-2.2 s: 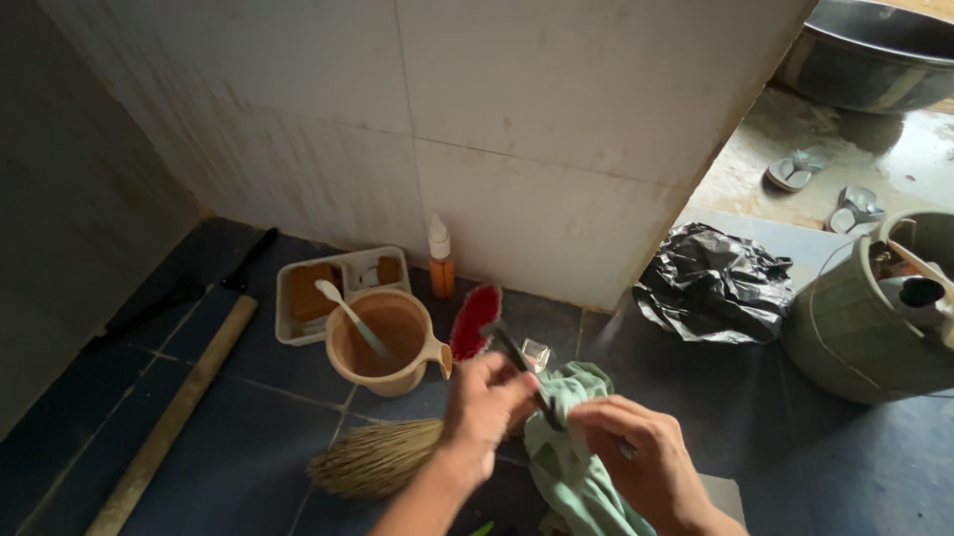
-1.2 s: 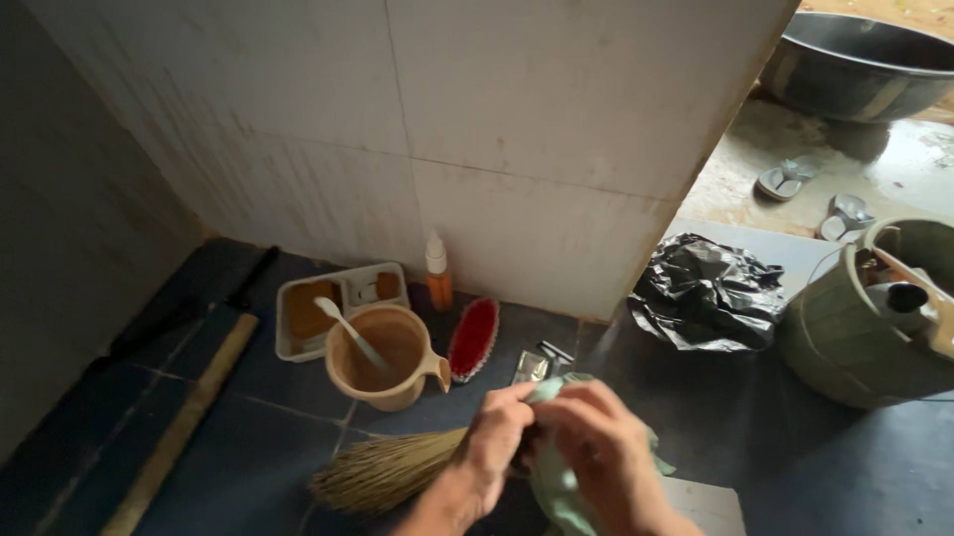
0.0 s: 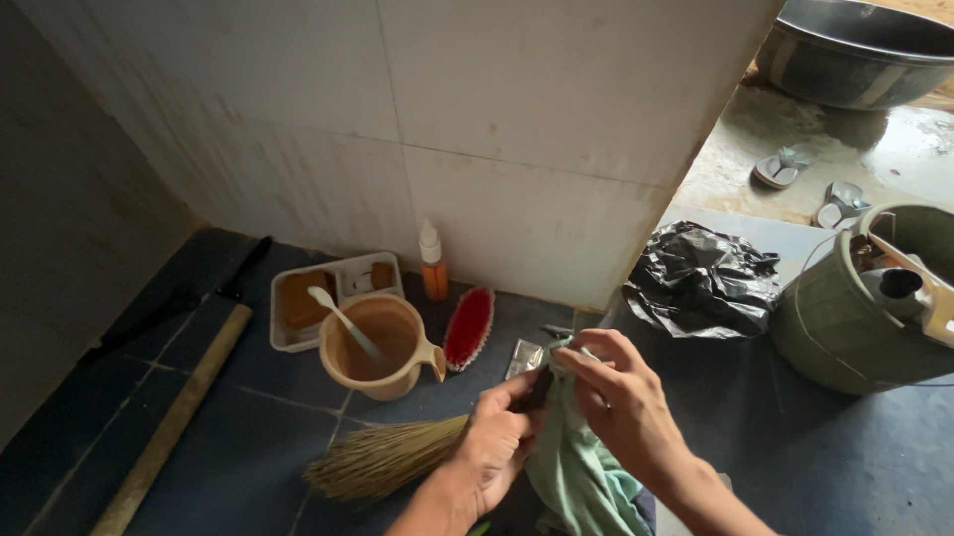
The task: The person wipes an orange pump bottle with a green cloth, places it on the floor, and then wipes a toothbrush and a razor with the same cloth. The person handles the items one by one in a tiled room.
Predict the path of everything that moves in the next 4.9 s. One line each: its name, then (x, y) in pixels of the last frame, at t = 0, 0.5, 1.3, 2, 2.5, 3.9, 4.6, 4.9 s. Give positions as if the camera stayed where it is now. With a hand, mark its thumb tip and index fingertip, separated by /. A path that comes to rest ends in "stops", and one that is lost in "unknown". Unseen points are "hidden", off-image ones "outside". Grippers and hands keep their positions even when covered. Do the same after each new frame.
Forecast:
light green cloth: (578, 462) (579, 466) (565, 476) (576, 468) (577, 462) (580, 462) (572, 460) (569, 468)
black razor: (543, 378) (555, 382) (559, 362) (548, 363) (552, 370) (567, 373) (560, 345) (529, 365)
left hand: (541, 419)/(553, 372) (551, 431)/(543, 372) (528, 407)/(493, 322) (519, 397)/(480, 314) (524, 404)/(483, 322) (529, 408)/(524, 387) (518, 392)/(536, 375) (530, 360)/(543, 369)
right hand: (583, 381)/(559, 352) (595, 381)/(578, 354) (544, 418)/(529, 401) (565, 387)/(555, 368) (587, 399)/(563, 357) (593, 395)/(582, 381) (561, 357)/(552, 362) (548, 371)/(537, 377)

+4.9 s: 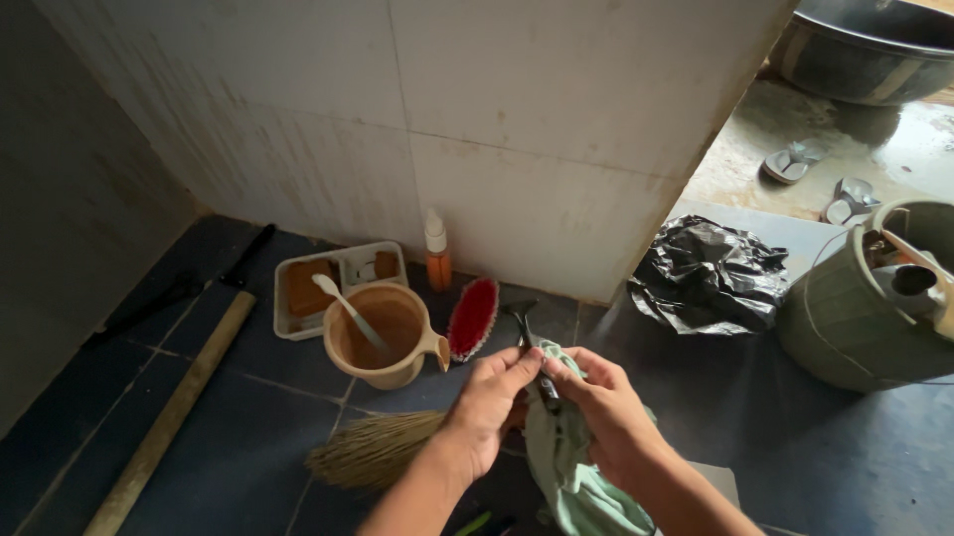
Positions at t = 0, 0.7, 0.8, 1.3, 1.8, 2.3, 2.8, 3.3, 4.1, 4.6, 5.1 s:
light green cloth: (572, 459) (574, 464) (576, 465) (584, 450) (575, 468) (582, 445) (584, 440) (579, 443) (581, 433) (582, 433) (568, 455)
black razor: (534, 356) (488, 356) (490, 358) (509, 363) (521, 370) (535, 398) (524, 407) (532, 398) (535, 390) stops
left hand: (535, 351)/(548, 360) (505, 359)/(507, 358) (504, 360)/(507, 358) (505, 367)/(508, 349) (522, 378)/(528, 362) (528, 391)/(537, 369) (522, 415)/(527, 385) (522, 401)/(531, 372) (520, 407)/(540, 384) (509, 402)/(527, 381) (527, 395)/(542, 380)
right hand: (553, 362)/(542, 368) (551, 392)/(545, 377) (553, 394)/(550, 378) (579, 384)/(567, 355) (558, 408)/(539, 378) (580, 378)/(556, 344) (602, 386)/(575, 373) (592, 397)/(561, 369) (560, 362)/(554, 361) (596, 365)/(572, 326) (569, 388)/(541, 344)

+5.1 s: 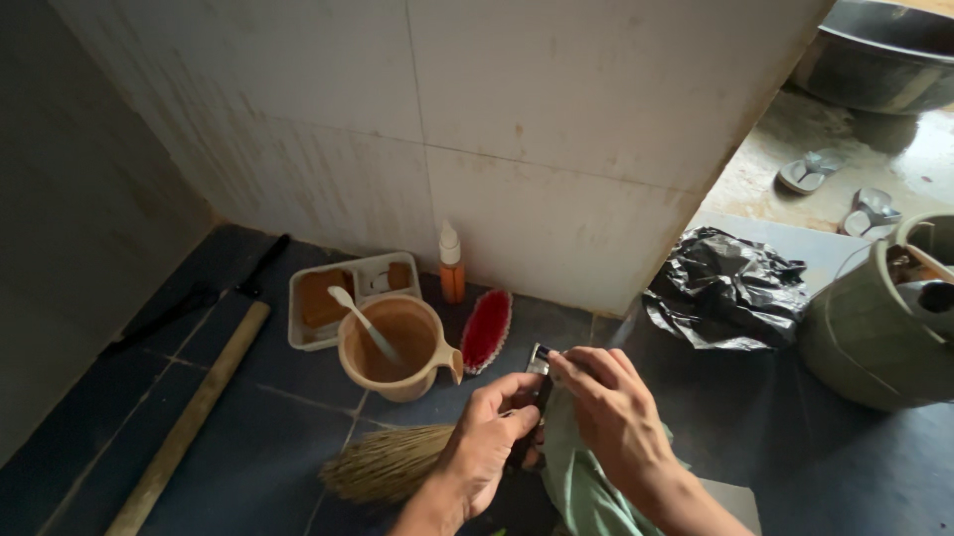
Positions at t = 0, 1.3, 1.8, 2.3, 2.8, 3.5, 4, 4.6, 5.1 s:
light green cloth: (581, 469) (600, 460) (604, 465) (585, 485) (588, 480) (589, 472) (587, 476) (592, 460) (593, 448)
black razor: (541, 399) (546, 398) (537, 402) (527, 415) (526, 399) (541, 397) (523, 389) (523, 377) (514, 372)
left hand: (539, 407)/(554, 391) (541, 424)/(551, 391) (529, 423)/(527, 397) (520, 427)/(525, 403) (534, 432)/(527, 402) (542, 417)/(544, 396) (517, 390)/(535, 363) (515, 377)/(536, 353) (509, 369)/(522, 341)
right hand: (582, 400)/(554, 356) (604, 380)/(582, 352) (612, 377)/(597, 343) (584, 430)/(545, 391) (585, 408)/(568, 368) (586, 396)/(573, 361) (587, 404)/(561, 392) (543, 445)/(524, 428) (553, 468)/(520, 456)

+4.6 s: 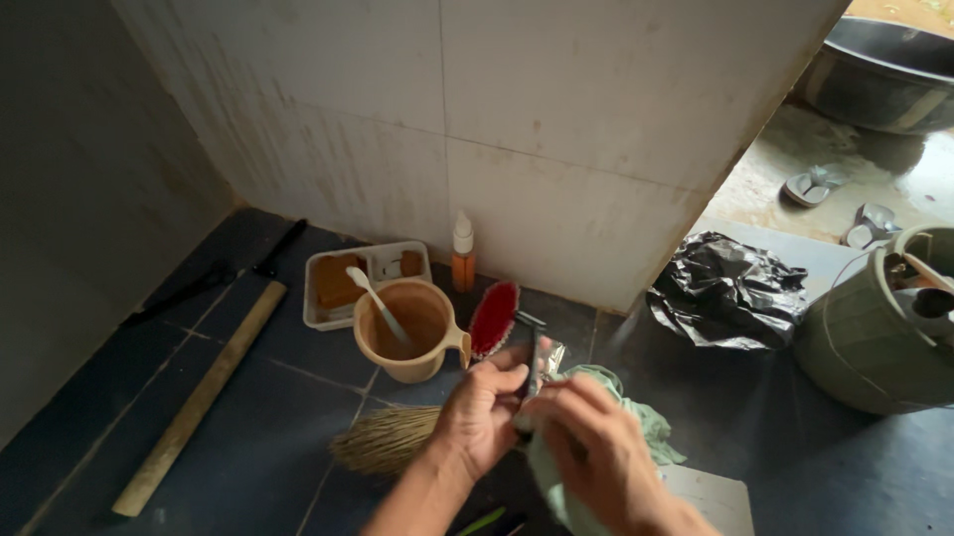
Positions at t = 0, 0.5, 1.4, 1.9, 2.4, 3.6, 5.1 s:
light green cloth: (596, 444) (598, 432) (595, 444) (591, 478) (601, 473) (592, 478) (593, 452)
black razor: (532, 366) (523, 362) (528, 370) (527, 366) (552, 373) (536, 416) (546, 373)
left hand: (524, 365)/(545, 344) (519, 358)/(532, 333) (520, 350)/(538, 330) (521, 337)/(541, 328) (537, 350)/(547, 336) (537, 411)/(557, 389) (538, 398)/(547, 367)
right hand: (549, 428)/(532, 410) (559, 450)/(528, 436) (546, 441)/(535, 414) (545, 400)/(539, 376) (570, 383)/(557, 349) (569, 415)/(552, 394) (575, 370)/(566, 358)

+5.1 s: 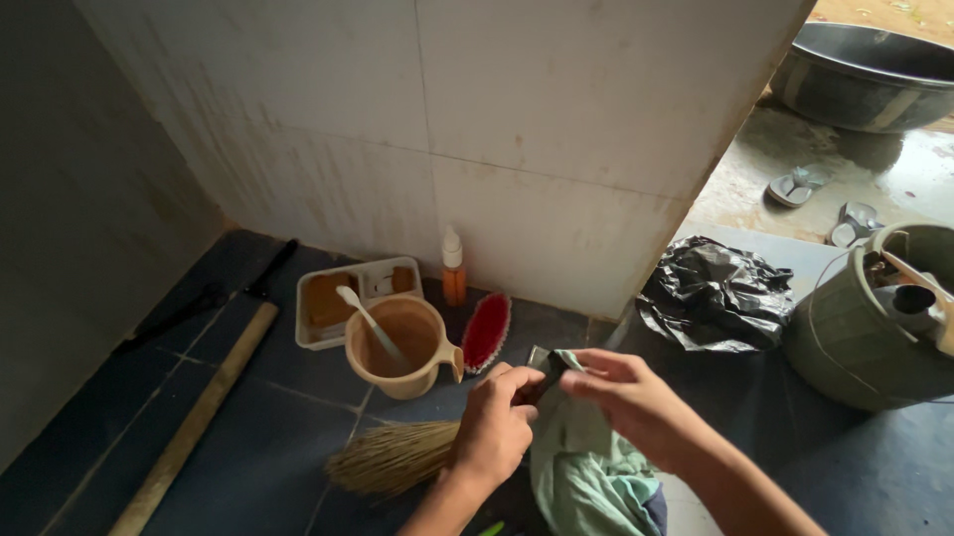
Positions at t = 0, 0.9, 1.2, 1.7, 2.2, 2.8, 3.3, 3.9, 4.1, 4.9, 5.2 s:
light green cloth: (589, 462) (591, 459) (596, 463) (583, 474) (580, 481) (584, 478) (586, 481) (583, 479) (595, 479) (473, 424) (446, 401)
black razor: (540, 384) (550, 400) (554, 392) (542, 384) (530, 392) (525, 390) (531, 363) (505, 358) (456, 335) (285, 389) (286, 390)
left hand: (532, 409)/(540, 378) (551, 424)/(556, 397) (556, 421)/(560, 397) (546, 391)/(559, 375) (514, 372)/(545, 374) (521, 380)/(536, 367) (533, 372)/(543, 347) (505, 366)/(519, 354) (452, 353)/(473, 340) (280, 406)/(280, 387) (266, 403)/(282, 391)
right hand: (568, 379)/(560, 368) (576, 400)/(556, 354) (580, 389)/(588, 368) (569, 400)/(555, 370) (578, 403)/(553, 361) (584, 403)/(572, 403) (541, 427)/(546, 400) (557, 405)/(583, 414) (543, 390)/(556, 387) (333, 375)/(343, 375) (311, 368)/(323, 365)

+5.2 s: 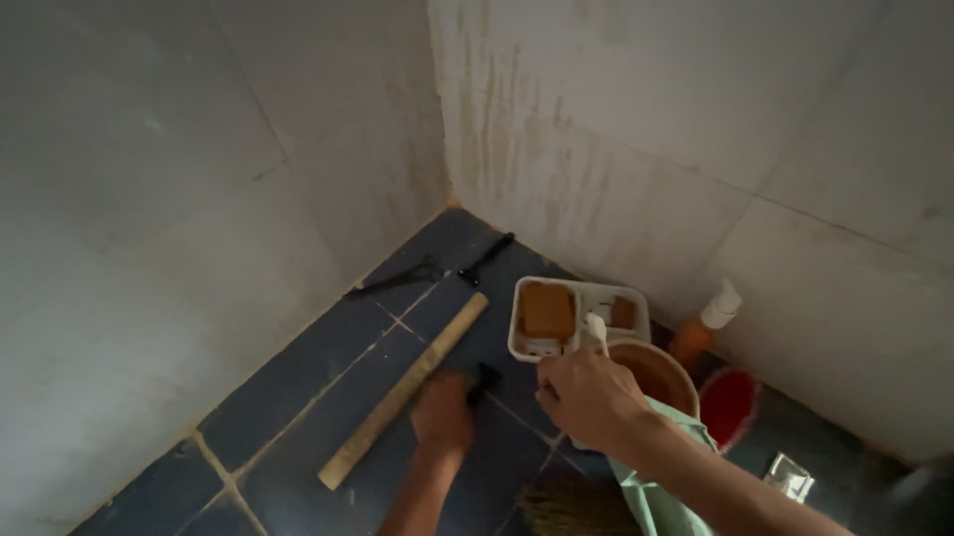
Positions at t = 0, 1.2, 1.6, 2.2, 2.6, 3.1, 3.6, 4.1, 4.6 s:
light green cloth: (663, 476) (706, 406) (715, 411) outside outside outside outside outside outside
black razor: (477, 387) (472, 407) stops
black razor: (487, 258) (486, 257) (496, 260) (628, 315) (807, 457) outside outside outside outside
left hand: (459, 394)/(472, 386) (476, 295)/(476, 265) (477, 286)/(479, 277) (637, 355)/(618, 317) (821, 501)/(813, 458) outside outside/(847, 534) outside outside
right hand: (542, 391)/(550, 390) (614, 339)/(623, 356) (624, 329)/(633, 353) (852, 439)/(855, 458) outside/(927, 525) outside outside outside outside

